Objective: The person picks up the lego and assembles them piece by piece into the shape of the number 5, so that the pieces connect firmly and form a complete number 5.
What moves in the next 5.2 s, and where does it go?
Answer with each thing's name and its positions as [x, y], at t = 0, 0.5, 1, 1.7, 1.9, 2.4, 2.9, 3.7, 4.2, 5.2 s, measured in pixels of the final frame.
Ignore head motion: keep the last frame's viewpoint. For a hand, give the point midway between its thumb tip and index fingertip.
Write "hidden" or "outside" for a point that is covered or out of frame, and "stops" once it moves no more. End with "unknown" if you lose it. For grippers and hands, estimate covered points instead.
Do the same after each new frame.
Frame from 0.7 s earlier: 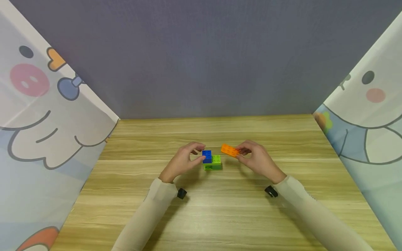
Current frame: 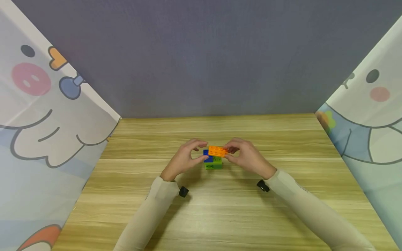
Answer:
flat orange lego plate: [218, 151] [213, 151] [212, 151] [212, 152] [213, 152] [213, 152] [212, 152] [213, 151] [216, 147] [217, 141]
right hand: [223, 155] [219, 154] [217, 154] [218, 154] [218, 155] [218, 154] [218, 155] [219, 154] [222, 149] [223, 143]

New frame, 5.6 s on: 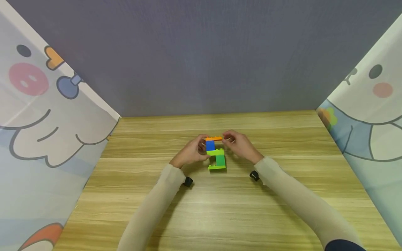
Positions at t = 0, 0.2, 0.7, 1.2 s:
flat orange lego plate: [214, 139] [210, 134] [208, 132] [212, 140]
left hand: [209, 148] [205, 144] [204, 141] [207, 147]
right hand: [222, 139] [220, 144] [218, 154] [219, 159]

